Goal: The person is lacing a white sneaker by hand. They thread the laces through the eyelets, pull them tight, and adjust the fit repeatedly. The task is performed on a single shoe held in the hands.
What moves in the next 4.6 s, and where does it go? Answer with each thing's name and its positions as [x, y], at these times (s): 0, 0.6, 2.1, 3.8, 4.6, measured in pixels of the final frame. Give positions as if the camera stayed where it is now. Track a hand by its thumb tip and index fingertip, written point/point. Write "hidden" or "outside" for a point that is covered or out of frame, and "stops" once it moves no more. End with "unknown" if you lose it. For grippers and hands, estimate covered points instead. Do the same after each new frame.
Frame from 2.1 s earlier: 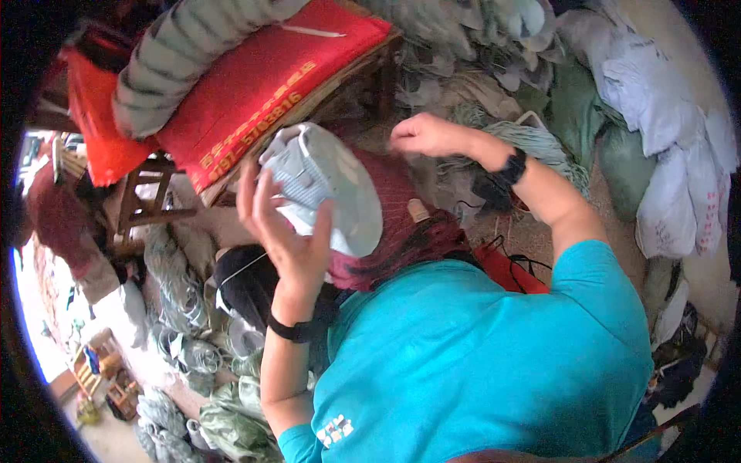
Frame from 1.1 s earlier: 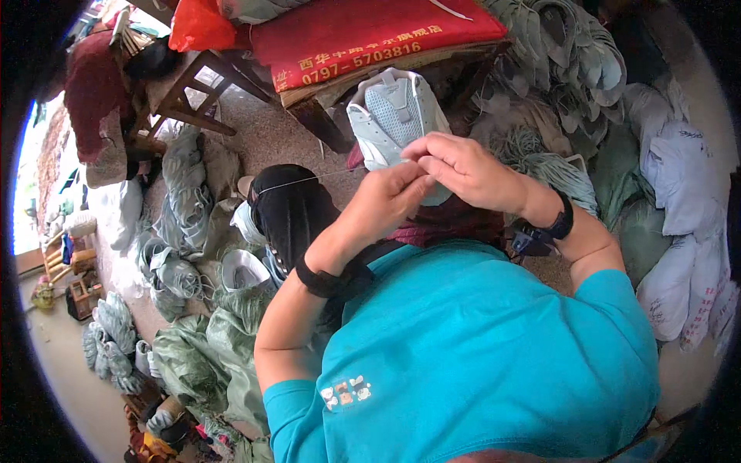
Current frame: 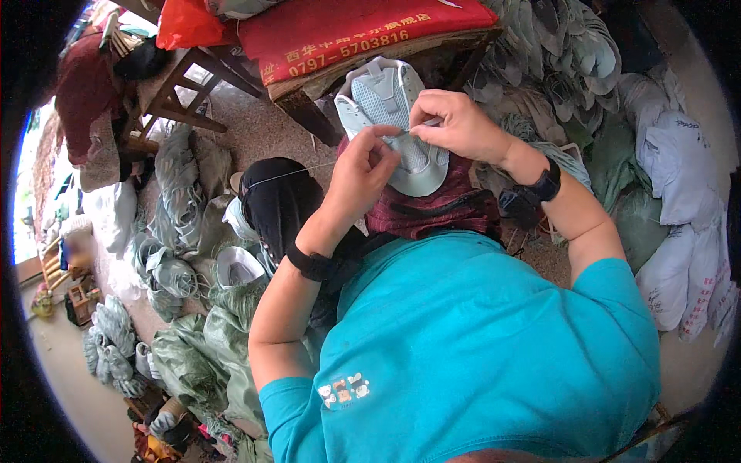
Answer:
pale flat shoelace: [406, 131] [407, 132] [405, 132] [389, 136] [404, 131]
left hand: [397, 156]/[398, 134] [395, 158]/[392, 135] [399, 152]/[393, 136] [159, 264]/[161, 263] [377, 143]/[379, 164]
right hand: [416, 131]/[419, 127] [418, 130]/[416, 128] [416, 127]/[422, 119] [498, 126]/[498, 121] [546, 133]/[541, 133]

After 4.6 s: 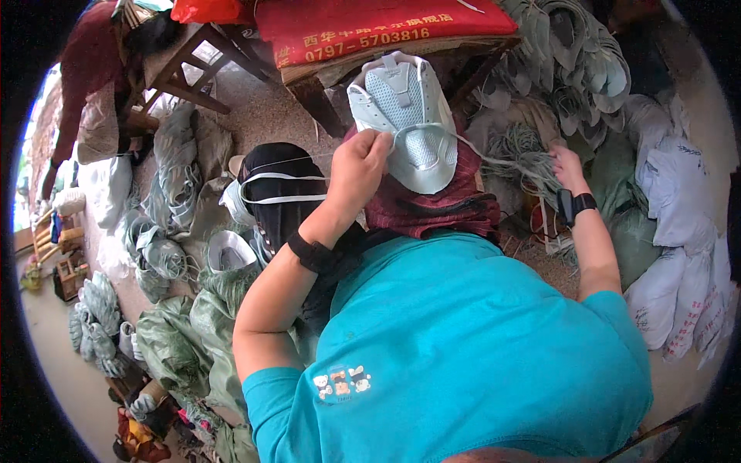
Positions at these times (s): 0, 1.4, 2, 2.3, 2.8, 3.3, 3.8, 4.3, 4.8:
pale flat shoelace: [415, 127] [389, 142] [402, 127] [422, 123] [400, 124] [397, 126] [385, 106] [407, 73] [359, 26]
left hand: [389, 135]/[387, 157] [376, 147]/[386, 126] [396, 123]/[388, 124] [423, 68]/[419, 78] [365, 78]/[374, 81] [380, 63]/[389, 62] outside outside [351, 41]/[377, 58]
right hand: [555, 147]/[550, 147] [433, 128]/[437, 120] [435, 132]/[438, 121] [442, 113]/[418, 90] [443, 119]/[443, 100] [417, 81]/[423, 92] [418, 8]/[384, 22] outside [410, 38]/[416, 33]

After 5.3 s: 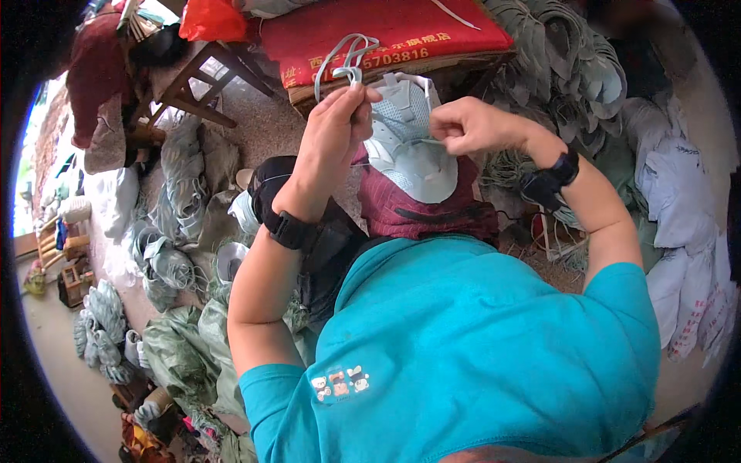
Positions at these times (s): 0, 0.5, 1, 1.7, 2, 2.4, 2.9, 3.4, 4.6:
white sneaker upper: [410, 138] [397, 132] [403, 137] [385, 97] [403, 134] stops
pale flat shoelace: [353, 72] [334, 66] [358, 59] [407, 62] [388, 117] [397, 137] [400, 134] [404, 138] [408, 137]
left hand: [354, 84]/[374, 97] [301, 73]/[322, 74] [348, 63]/[372, 74] [433, 105]/[450, 123] [253, 74]/[269, 68] [164, 201]/[162, 196] [277, 132]/[283, 126] [375, 144]/[377, 152] [379, 143]/[370, 133]
right hand: [453, 148]/[448, 140] [399, 132]/[391, 119] [421, 137]/[409, 124] [410, 155]/[399, 135] [449, 58]/[452, 81] [567, 59]/[576, 67] [499, 91]/[490, 95] [435, 127]/[442, 140] [437, 125]/[433, 111]

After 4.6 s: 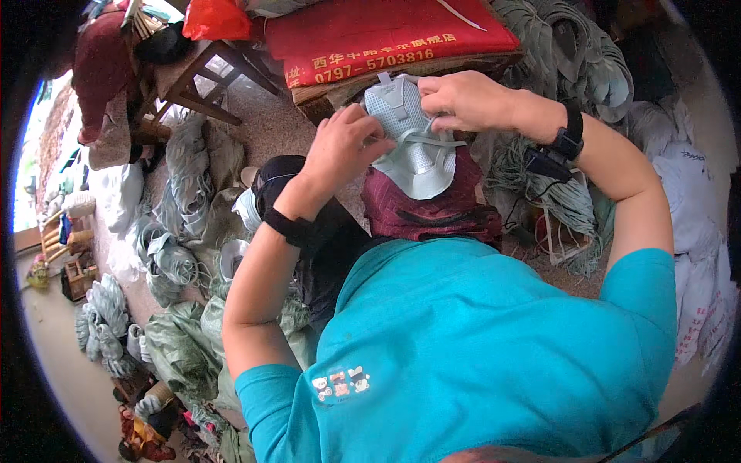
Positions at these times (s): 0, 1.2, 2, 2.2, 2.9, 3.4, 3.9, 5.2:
pale flat shoelace: [412, 139] [387, 145] [404, 131] [407, 128] [409, 134] [407, 136] [411, 133] [398, 136]
left hand: [383, 145]/[374, 134] [351, 54]/[375, 60] [183, 150]/[187, 139] [253, 125]/[255, 110] [373, 134]/[378, 141] [377, 142]/[379, 152] [388, 134]/[376, 136] [355, 112]/[365, 120]

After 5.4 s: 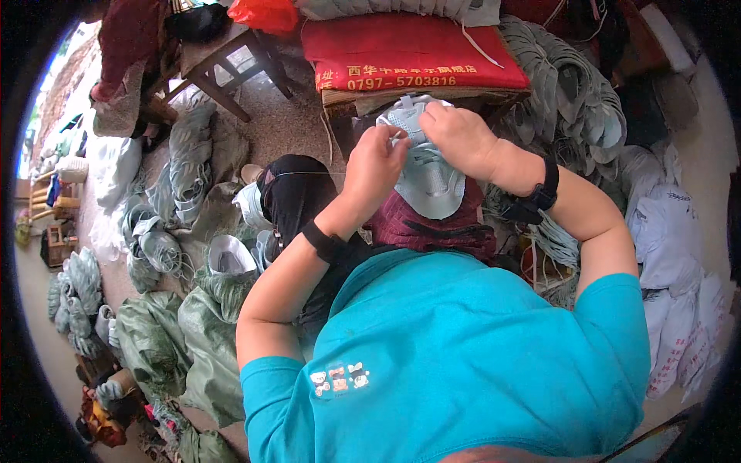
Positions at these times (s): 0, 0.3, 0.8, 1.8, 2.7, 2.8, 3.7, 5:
pale flat shoelace: [419, 150] [419, 151] [422, 151] [422, 147] [426, 140] [431, 139] [423, 149] [429, 136]
right hand: [436, 133]/[431, 127] [430, 135]/[428, 128] [435, 131]/[433, 124] [429, 133]/[423, 122] [356, 54]/[356, 47] [369, 44]/[363, 44] [432, 137]/[438, 132] [583, 83]/[586, 82]

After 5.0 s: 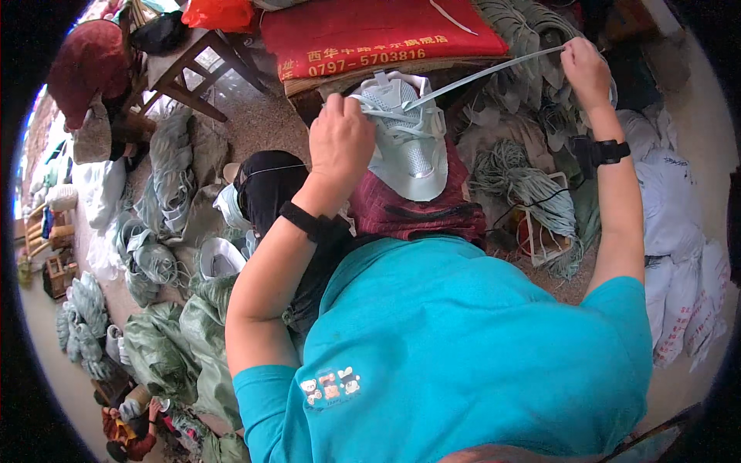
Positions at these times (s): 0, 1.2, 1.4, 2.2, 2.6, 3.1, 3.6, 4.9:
pale flat shoelace: [408, 113] [399, 124] stops
left hand: [365, 119]/[356, 116] [262, 121]/[260, 116] [216, 133]/[214, 130] [222, 169]/[221, 168] [201, 145]/[211, 141] [185, 149]/[181, 143] [360, 124]/[360, 130] [363, 131]/[360, 119]
right hand: [568, 47]/[571, 45] [422, 116]/[424, 108] [424, 122]/[423, 109] [437, 101]/[438, 103] [481, 72]/[474, 78] [521, 73]/[517, 61] [428, 103]/[426, 97] [425, 108]/[431, 100]

